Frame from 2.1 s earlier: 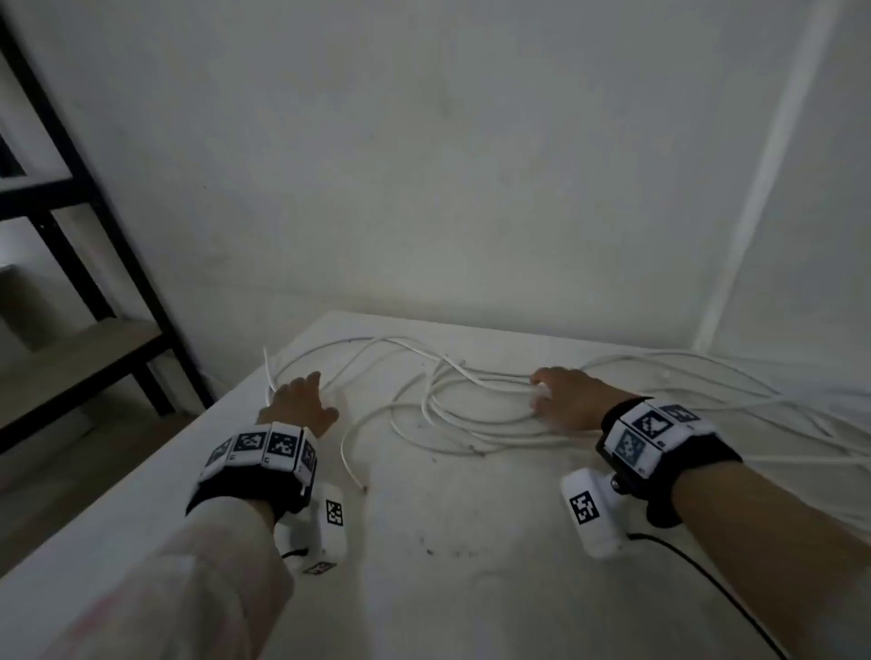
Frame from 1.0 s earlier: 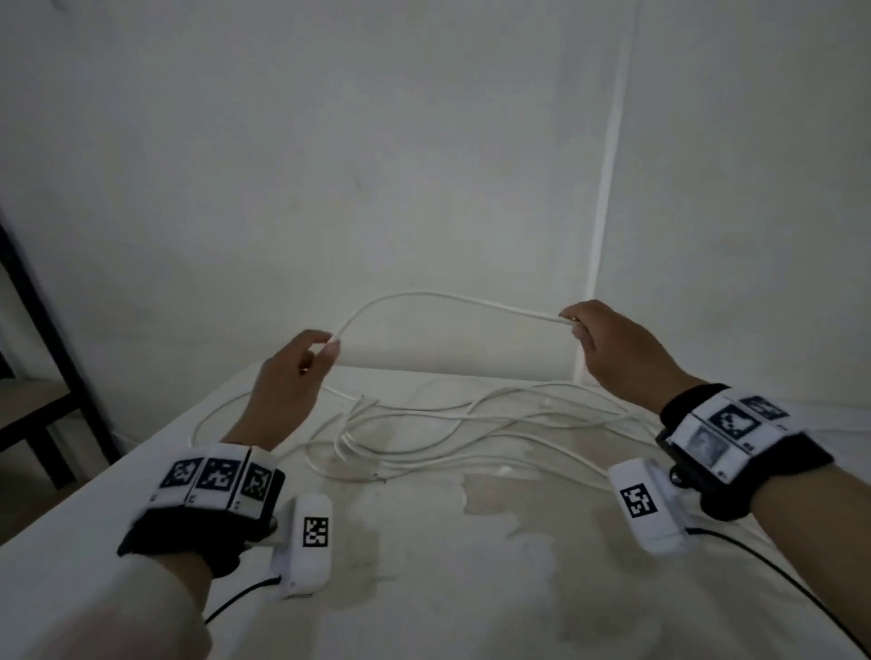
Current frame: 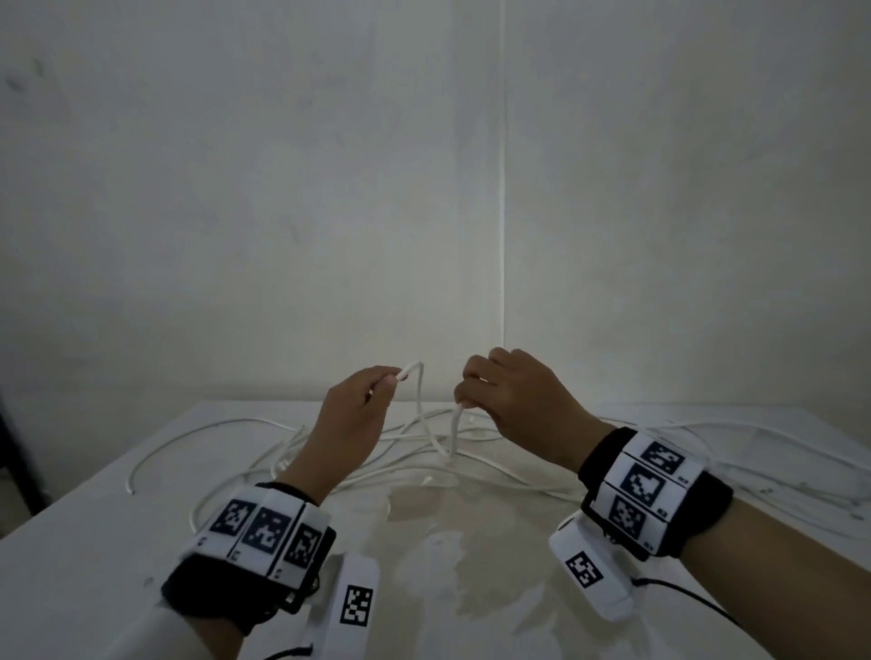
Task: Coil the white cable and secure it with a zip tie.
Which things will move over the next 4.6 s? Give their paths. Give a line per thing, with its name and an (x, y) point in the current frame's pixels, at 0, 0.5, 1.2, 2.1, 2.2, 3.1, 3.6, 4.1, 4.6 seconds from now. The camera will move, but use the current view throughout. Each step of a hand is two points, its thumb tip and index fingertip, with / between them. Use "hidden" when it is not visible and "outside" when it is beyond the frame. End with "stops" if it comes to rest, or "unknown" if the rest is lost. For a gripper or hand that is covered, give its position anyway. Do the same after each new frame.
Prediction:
white cable: (433, 435) (454, 414) (458, 419) (442, 420) (442, 423) (451, 406) (428, 419) (450, 407) (445, 405)
left hand: (388, 371)/(405, 373) (444, 369)/(461, 408) (440, 378)/(451, 412) (423, 381)/(438, 383) (422, 382)/(437, 382) (428, 409)/(413, 406) (385, 397)/(383, 401) (410, 385)/(419, 408) (413, 386)/(404, 416)
right hand: (471, 396)/(468, 401) (463, 341)/(463, 352) (469, 367)/(474, 396) (455, 368)/(449, 397) (456, 369)/(450, 399) (470, 356)/(462, 377) (443, 378)/(443, 399) (472, 360)/(470, 381) (490, 357)/(486, 374)

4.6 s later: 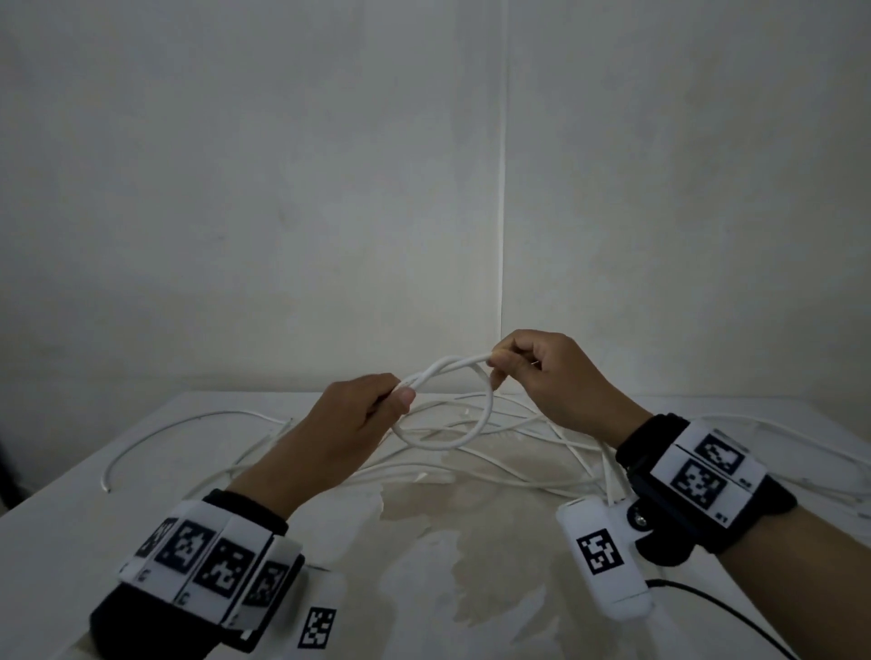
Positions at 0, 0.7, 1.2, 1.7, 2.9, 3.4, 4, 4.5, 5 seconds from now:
white cable: (444, 403) (446, 383) (435, 386) (377, 374) (445, 445) (460, 416) (470, 407) (526, 381) (557, 403)
left hand: (410, 384)/(400, 415) (397, 351)/(418, 376) (389, 343)/(403, 379) (316, 340)/(330, 366) (437, 372)/(448, 404) (440, 358)/(445, 400) (442, 345)/(447, 390) (503, 317)/(499, 358) (527, 346)/(522, 396)
right hand: (492, 351)/(488, 369) (495, 345)/(491, 364) (489, 352)/(487, 369) (562, 332)/(559, 338) (431, 390)/(445, 377) (462, 345)/(464, 362) (477, 338)/(482, 359) (539, 318)/(535, 343) (571, 347)/(573, 370)

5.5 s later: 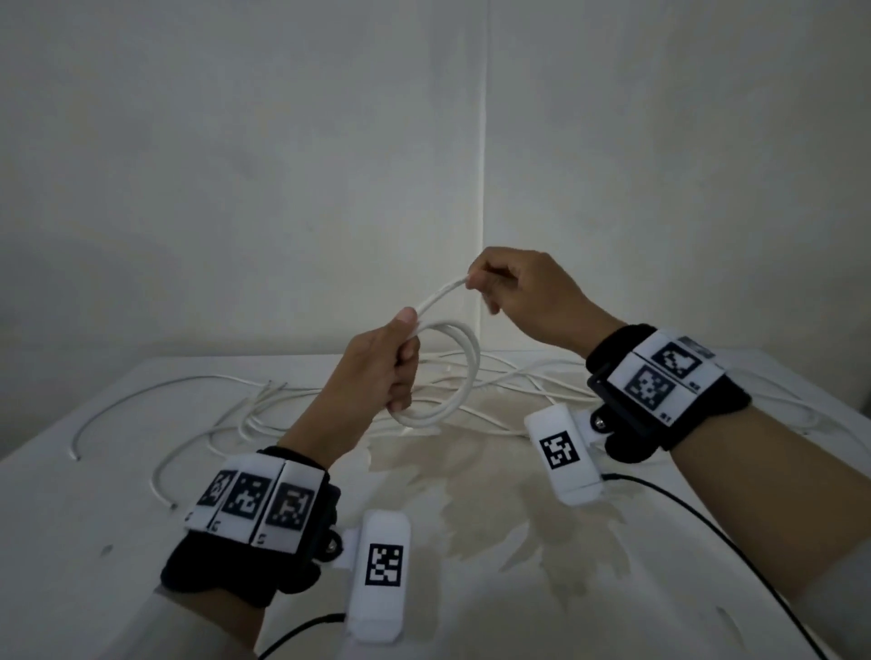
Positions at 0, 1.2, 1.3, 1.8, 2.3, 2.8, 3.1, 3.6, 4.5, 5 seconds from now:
white cable: (438, 370) (348, 296) (351, 297) (417, 300) (425, 328) (392, 316) (371, 312) (429, 366) (455, 357) (459, 364)
left hand: (410, 303)/(404, 354) (296, 254)/(307, 288) (300, 256)/(313, 289) (389, 275)/(413, 309) (393, 289)/(414, 334) (350, 275)/(376, 309) (326, 269)/(352, 302) (416, 294)/(437, 345) (439, 295)/(427, 340) (444, 303)/(426, 339)
right hand: (467, 274)/(468, 293) (446, 365)/(435, 361) (431, 373)/(427, 374) (418, 374)/(421, 363) (419, 342)/(429, 334) (398, 376)/(399, 384) (415, 377)/(412, 383) (409, 354)/(437, 339) (450, 290)/(458, 329) (450, 290)/(470, 328)

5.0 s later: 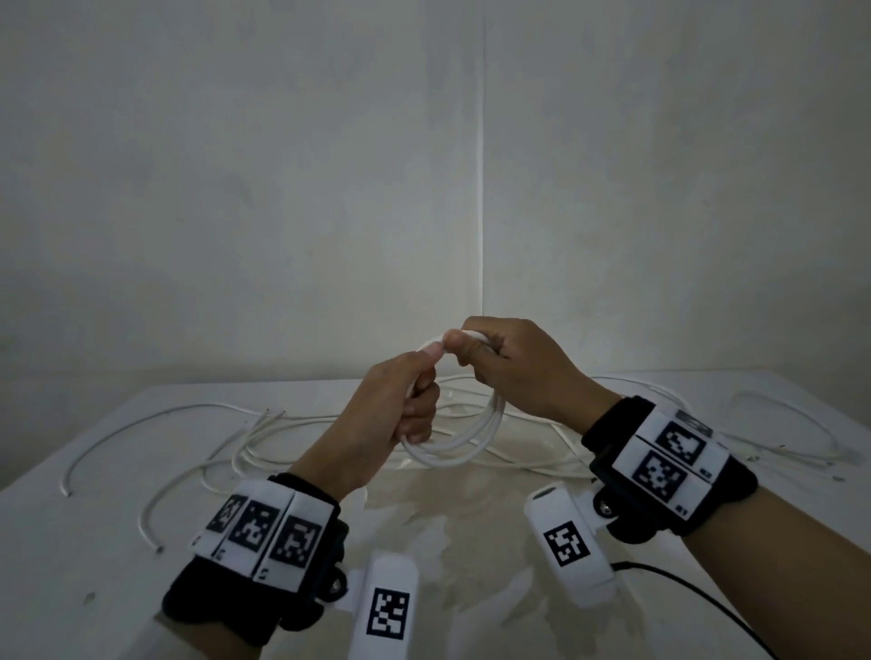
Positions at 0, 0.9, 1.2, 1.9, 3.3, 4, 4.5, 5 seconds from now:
white cable: (453, 404) (465, 396) (455, 385) (381, 351) (400, 370) (445, 411) (432, 401) (440, 387)
left hand: (437, 340)/(418, 380) (434, 332)/(430, 378) (416, 312)/(417, 364) (334, 297)/(322, 341) (386, 329)/(403, 373) (430, 336)/(407, 379) (390, 333)/(378, 386) (405, 322)/(402, 367)
right hand: (443, 327)/(465, 364) (464, 302)/(456, 341) (464, 299)/(456, 336) (485, 347)/(463, 334) (410, 368)/(405, 365) (432, 333)/(436, 357) (446, 329)/(425, 372) (451, 296)/(444, 341)

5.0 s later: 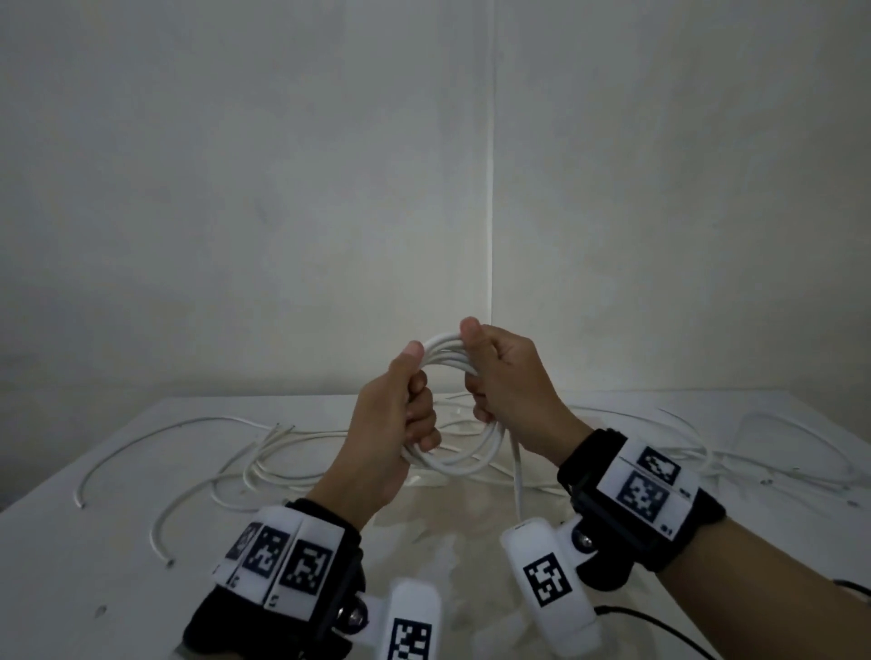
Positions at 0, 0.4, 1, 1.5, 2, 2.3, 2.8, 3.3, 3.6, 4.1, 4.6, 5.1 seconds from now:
white cable: (453, 406) (446, 391) (429, 390) (443, 404) (431, 385) (399, 364) (331, 355) (456, 440) (473, 451) (459, 423) (460, 402) (464, 410)
left hand: (419, 341)/(416, 386) (398, 336)/(402, 383) (385, 332)/(397, 376) (403, 344)/(401, 394) (376, 327)/(381, 377) (338, 315)/(350, 362) (281, 313)/(298, 354) (428, 359)/(441, 427) (450, 365)/(448, 430) (427, 352)/(420, 400) (417, 337)/(414, 388) (425, 346)/(419, 398)
right hand: (464, 316)/(457, 360) (475, 321)/(452, 360) (452, 447)/(441, 347) (481, 347)/(454, 385) (474, 352)/(458, 383) (459, 390)/(441, 359) (451, 482)/(421, 459) (419, 402)/(444, 390) (444, 386)/(470, 382) (489, 360)/(474, 363) (498, 343)/(465, 388) (464, 398)/(463, 390)

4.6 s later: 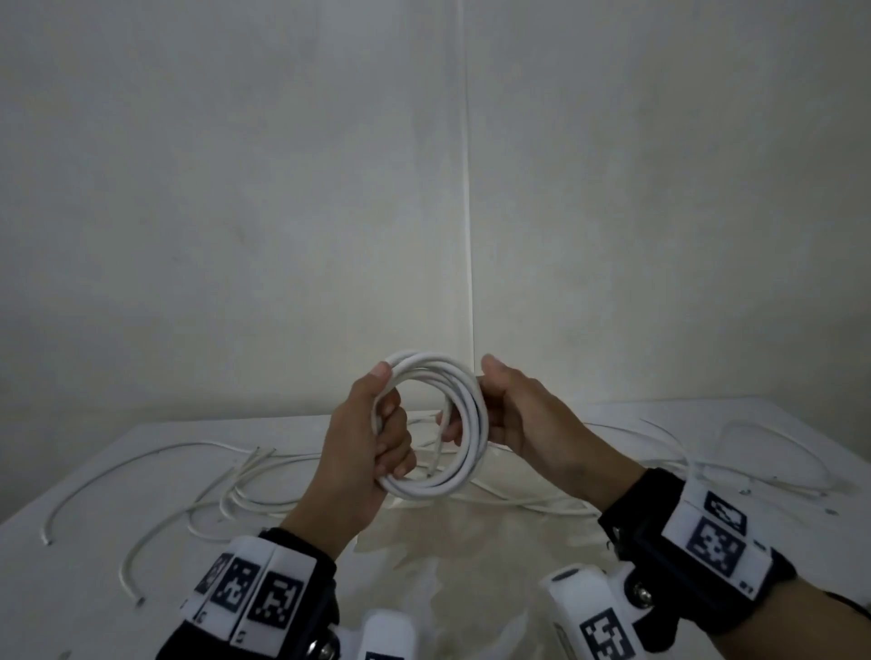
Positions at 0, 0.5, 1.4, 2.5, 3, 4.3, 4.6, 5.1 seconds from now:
white cable: (431, 426) (435, 434) (464, 420) (453, 462) (472, 457) (657, 554) (664, 563) (665, 554)
left hand: (387, 361)/(384, 413) (394, 370)/(389, 423) (405, 354)/(436, 407) (422, 360)/(446, 427) (434, 379)/(459, 437) (614, 460)/(627, 517) (624, 474)/(635, 527) (620, 466)/(635, 518)
right hand: (468, 365)/(437, 411) (435, 422)/(434, 413) (482, 334)/(480, 398) (439, 367)/(465, 420) (482, 369)/(494, 414) (719, 497)/(685, 474) outside outside

